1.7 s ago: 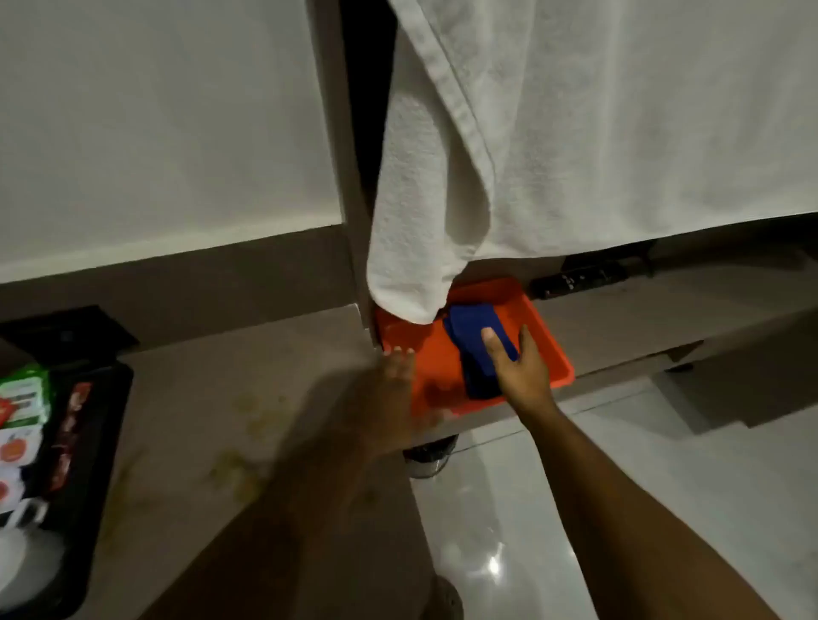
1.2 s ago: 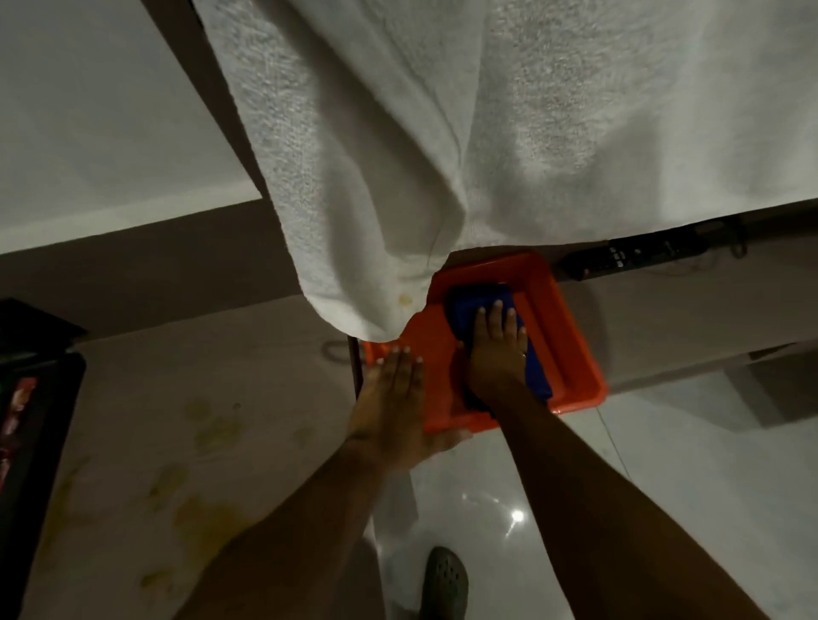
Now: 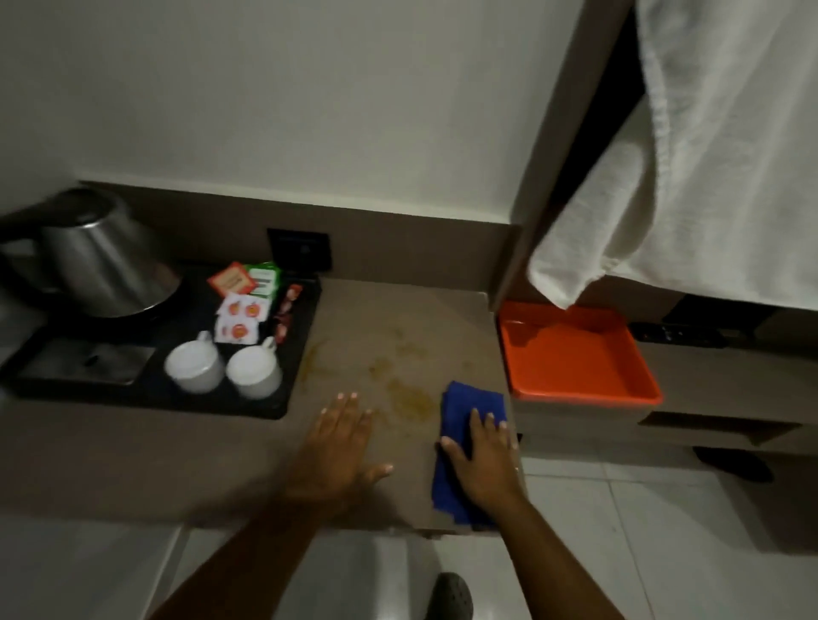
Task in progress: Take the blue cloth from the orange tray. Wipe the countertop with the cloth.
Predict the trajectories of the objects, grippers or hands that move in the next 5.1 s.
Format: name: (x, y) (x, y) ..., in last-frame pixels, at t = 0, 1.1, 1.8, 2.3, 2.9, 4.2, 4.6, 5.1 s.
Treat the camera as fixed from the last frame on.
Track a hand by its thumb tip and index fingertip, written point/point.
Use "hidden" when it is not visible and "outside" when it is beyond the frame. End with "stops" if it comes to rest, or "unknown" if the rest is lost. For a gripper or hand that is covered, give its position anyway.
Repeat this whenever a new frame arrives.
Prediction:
blue cloth: (469, 450) (410, 431) (415, 465) (393, 433) (418, 409) (392, 384) (463, 339) (371, 343)
left hand: (394, 458)/(364, 416) (265, 435)/(194, 419) (266, 435)/(197, 417) (266, 435)/(197, 419) stops
right hand: (451, 433)/(479, 410) (382, 418)/(392, 386) (385, 457)/(388, 418) (359, 422)/(377, 388) (390, 395)/(411, 366) (366, 379)/(372, 348) (449, 328)/(469, 312) (357, 341)/(348, 317)

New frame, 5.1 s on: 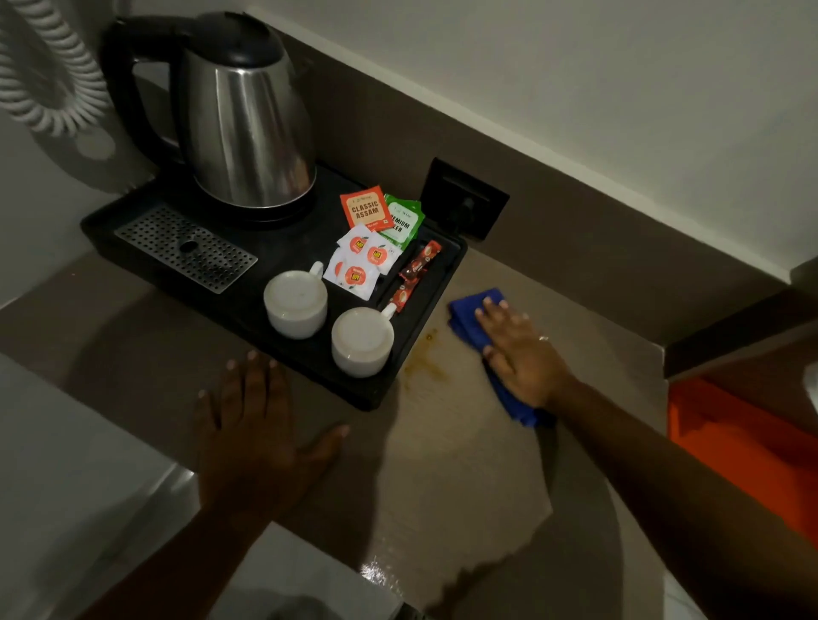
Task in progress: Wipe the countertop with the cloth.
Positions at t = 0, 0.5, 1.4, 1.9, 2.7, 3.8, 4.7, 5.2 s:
blue cloth: (498, 355) (481, 359) (451, 409) (525, 373) (564, 399) (511, 506) (514, 481) (721, 530)
left hand: (338, 429)/(270, 371) (340, 427)/(270, 372) (314, 414)/(272, 373) stops
right hand: (485, 347)/(481, 309) (465, 348)/(460, 311) (420, 400)/(427, 352) (508, 356)/(516, 321) (541, 377)/(562, 348) (475, 474)/(505, 434) (484, 456)/(509, 416) unknown

